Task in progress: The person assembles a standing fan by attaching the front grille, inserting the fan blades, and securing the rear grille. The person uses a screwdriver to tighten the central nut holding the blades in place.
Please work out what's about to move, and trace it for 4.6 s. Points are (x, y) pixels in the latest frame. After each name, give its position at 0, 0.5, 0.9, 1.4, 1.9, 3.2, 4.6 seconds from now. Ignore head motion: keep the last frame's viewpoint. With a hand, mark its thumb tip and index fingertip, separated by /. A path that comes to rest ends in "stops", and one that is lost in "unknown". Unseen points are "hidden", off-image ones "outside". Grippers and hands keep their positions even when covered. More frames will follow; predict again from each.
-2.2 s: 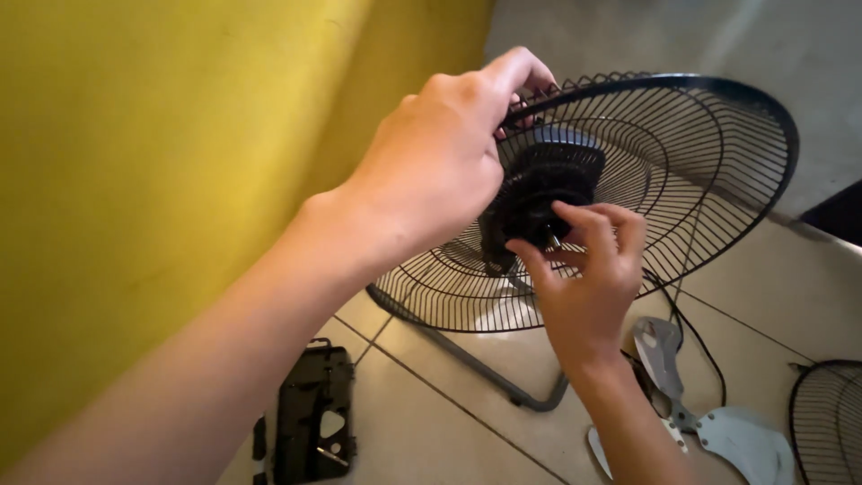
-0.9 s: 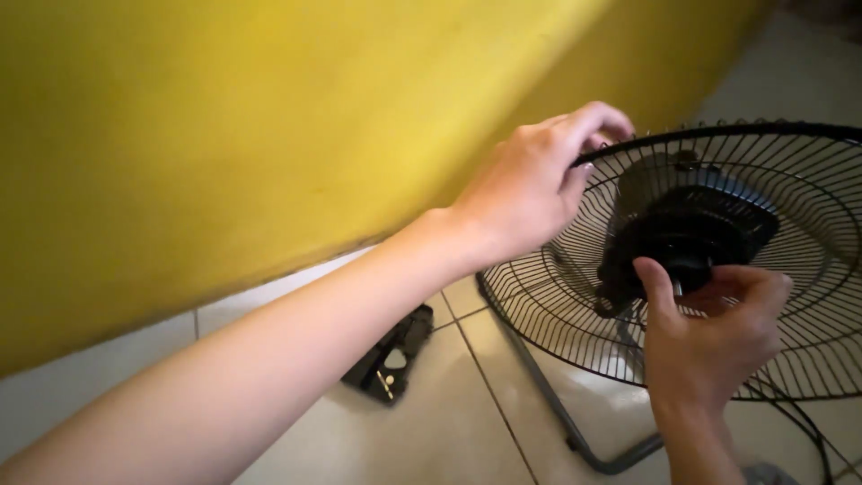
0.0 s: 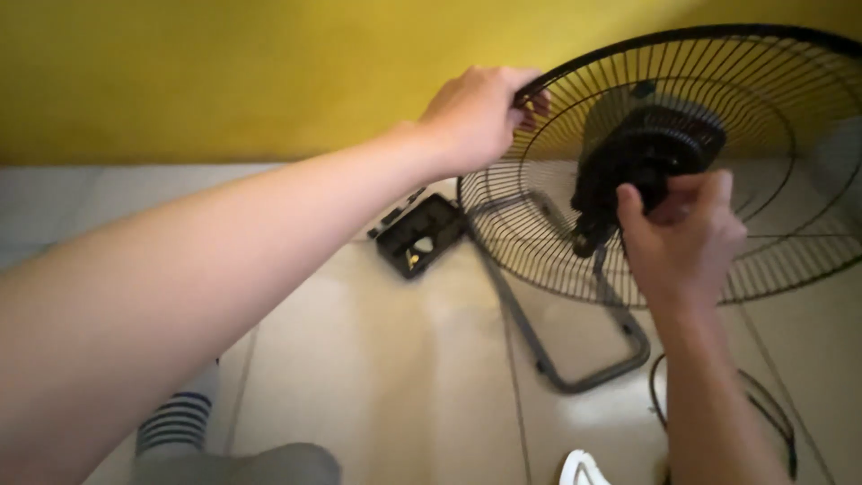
black wire rear fan grille: (667, 168) (537, 183) (413, 168) (105, 284) outside hidden outside
black plastic lock nut: (646, 193) (559, 190) (466, 172) (345, 203) (275, 219) (248, 233) (304, 206)
black fan motor on metal stand: (644, 148) (531, 158) (418, 146) (265, 195) (176, 205) (119, 231) (219, 194)
left hand: (515, 115)/(542, 95) (414, 149)/(442, 118) (300, 151)/(319, 117) (133, 233)/(145, 207) (39, 206)/(56, 179) outside (211, 373)/(186, 347)
right hand: (622, 195)/(670, 199) (543, 198)/(582, 199) (460, 181)/(492, 170) (342, 215)/(369, 192) (257, 244)/(298, 200) (239, 198)/(283, 220) (326, 180)/(276, 216)

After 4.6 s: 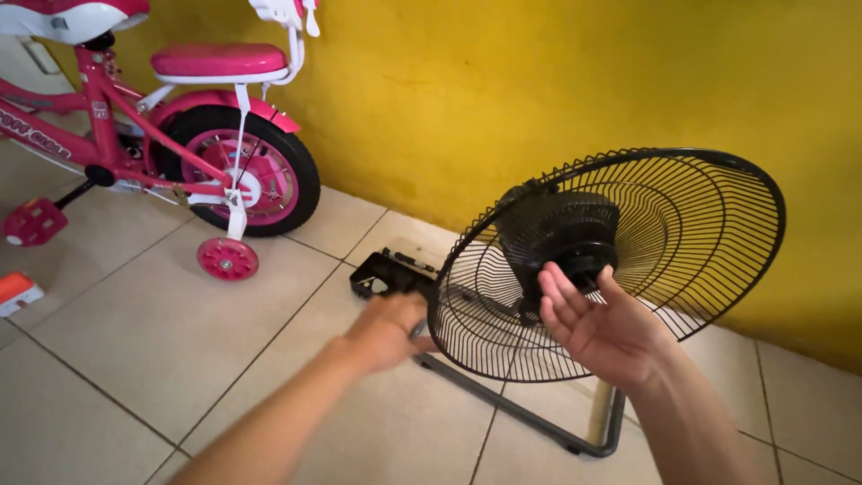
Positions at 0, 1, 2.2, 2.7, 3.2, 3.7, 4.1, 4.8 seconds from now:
black wire rear fan grille: (606, 265) (606, 265) (530, 272) (535, 294) (535, 293) (534, 291) (536, 298) (551, 295)
black plastic lock nut: (579, 273) (550, 299) (536, 280) (533, 290) (526, 290) (530, 281) (530, 283) (540, 284)
black fan motor on metal stand: (550, 240) (503, 260) (471, 249) stops
left hand: (439, 348)/(432, 319) (431, 482)/(439, 388) (403, 325)/(408, 304) (401, 316)/(409, 295) (398, 312)/(401, 289) (390, 308)/(397, 289) (389, 311)/(394, 290) (403, 310)/(404, 286)
right hand: (611, 265)/(552, 269) (570, 282)/(545, 307) (526, 274)/(560, 277) (509, 294)/(560, 281) (506, 301)/(551, 280) (516, 307)/(538, 266) (519, 304)/(541, 262) (526, 303)/(551, 264)

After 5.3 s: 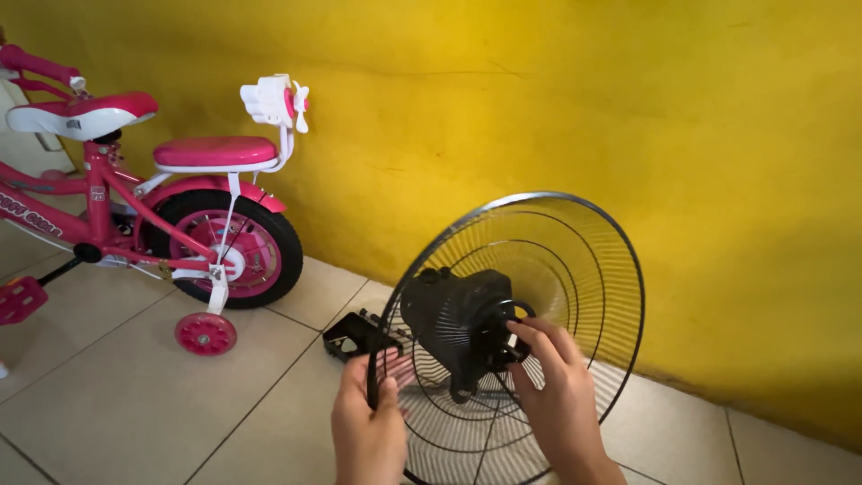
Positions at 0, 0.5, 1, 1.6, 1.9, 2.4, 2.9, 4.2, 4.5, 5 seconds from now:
black plastic lock nut: (510, 337) (501, 330) (496, 329) (501, 333) (501, 331) (499, 334) (501, 333) (492, 332) (499, 336) (494, 344)
left hand: (390, 380)/(390, 363) (387, 392)/(379, 380) (390, 393)/(380, 368) (401, 397)/(391, 365) (421, 379)/(394, 318) (404, 371)/(425, 284) (409, 373)/(425, 289) (395, 374)/(411, 290) (392, 364)/(415, 287) (377, 368)/(409, 291)
right hand: (510, 366)/(513, 324) (504, 360)/(511, 315) (493, 356)/(513, 322) (491, 332)/(509, 362) (489, 350)/(517, 320) (488, 347)/(511, 323) (520, 314)/(500, 356) (503, 319)/(515, 360) (495, 330)/(520, 366) (515, 328)/(494, 386)

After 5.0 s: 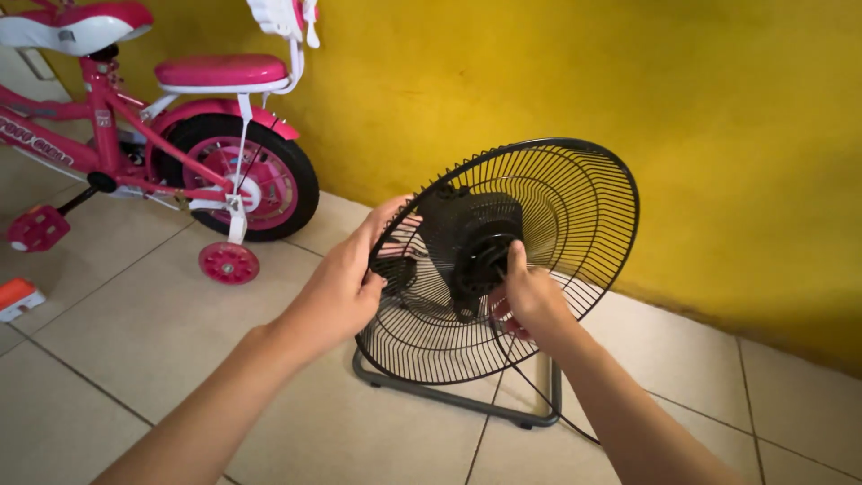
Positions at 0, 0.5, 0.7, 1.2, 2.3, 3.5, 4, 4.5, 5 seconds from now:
black wire rear fan grille: (497, 261) (498, 258) (498, 255) (491, 255) (494, 256) (490, 256) (500, 256) (518, 248) (525, 239)
black plastic lock nut: (494, 261) (490, 261) (493, 257) (484, 260) (493, 257) (487, 258) (492, 259) (506, 255) (512, 249)
left hand: (373, 278)/(403, 198) (374, 276)/(405, 197) (374, 276)/(402, 198) (366, 275)/(396, 196) (370, 278)/(398, 199) (365, 283)/(387, 206) (358, 280)/(393, 201) (369, 279)/(407, 197) (372, 279)/(399, 198)
right hand: (516, 244)/(494, 302) (499, 243)/(502, 299) (518, 250)/(476, 290) (490, 244)/(501, 285) (513, 245)/(473, 285) (502, 261)/(466, 282) (510, 261)/(470, 290) (494, 259)/(523, 289) (524, 239)/(493, 293)

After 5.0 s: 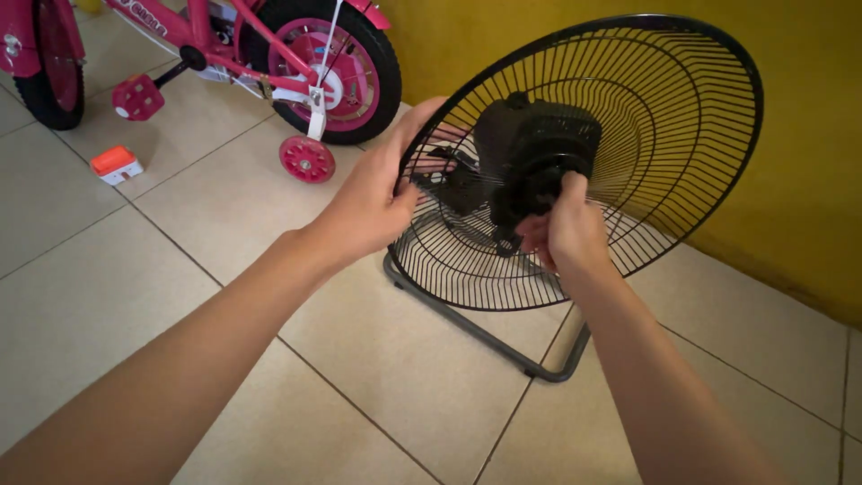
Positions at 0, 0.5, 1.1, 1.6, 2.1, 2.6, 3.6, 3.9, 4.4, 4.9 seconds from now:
black wire rear fan grille: (575, 164) (564, 172) (554, 172) (532, 171) (522, 184) (522, 186) (609, 225) (669, 249) (694, 273) (652, 256)
black plastic lock nut: (555, 185) (544, 191) (534, 190) (515, 186) (510, 193) (510, 193) (594, 229) (661, 249) (688, 266) (720, 260)
left hand: (400, 189)/(440, 100) (396, 196)/(439, 107) (393, 195)/(438, 108) (378, 194)/(415, 110) (373, 208)/(405, 126) (372, 206)/(403, 125) (457, 226)/(501, 151) (511, 235)/(564, 160) (532, 260)/(589, 183) (509, 273)/(532, 237)
right hand: (571, 174)/(526, 231) (562, 198)/(507, 219) (541, 174)/(543, 228) (538, 192)/(494, 211) (496, 193)/(518, 241) (507, 186)/(532, 231) (590, 215)/(594, 274) (646, 234)/(638, 295) (670, 255)/(653, 312) (861, 189)/outside

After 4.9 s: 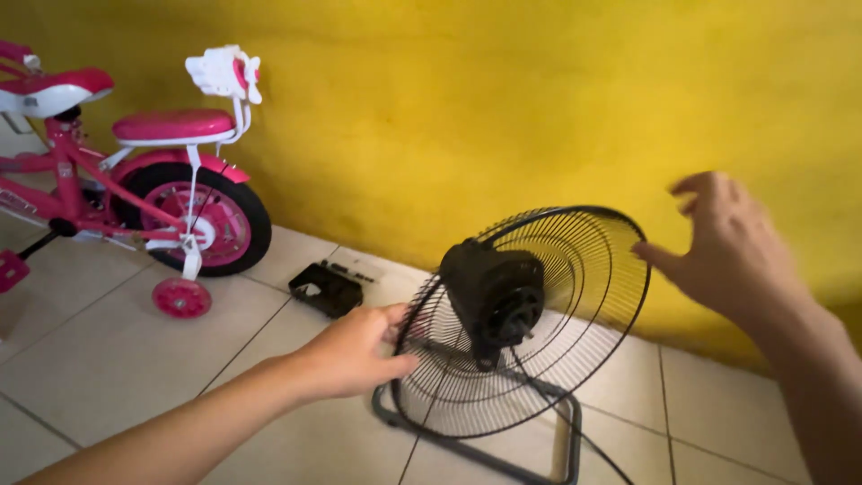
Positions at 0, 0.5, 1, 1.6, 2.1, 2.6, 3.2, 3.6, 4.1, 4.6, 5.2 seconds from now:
black wire rear fan grille: (521, 321) (498, 327) (498, 332) (492, 333) (470, 333) (480, 326) (536, 312) (550, 319) (558, 317) (607, 348) (607, 348)
black fan motor on metal stand: (488, 288) (477, 291) (481, 294) (488, 293) (476, 299) (482, 296) (540, 282) (555, 289) (562, 288) (613, 330) (613, 330)
left hand: (413, 363)/(428, 325) (377, 373)/(408, 325) (431, 301)/(448, 238) (461, 255)/(488, 222) (490, 256)/(498, 210) (474, 237)/(473, 217) (529, 215)/(534, 201) (537, 234)/(541, 213) (486, 252)/(488, 243) (688, 282)/(694, 225) outside
right hand: (633, 243)/(680, 190) (618, 246)/(615, 234) (617, 261)/(618, 251) (619, 257)/(612, 246) (624, 249)/(600, 220) (630, 252)/(616, 232) (687, 280)/(698, 266) (709, 289)/(722, 279) (712, 304)/(720, 302) outside outside

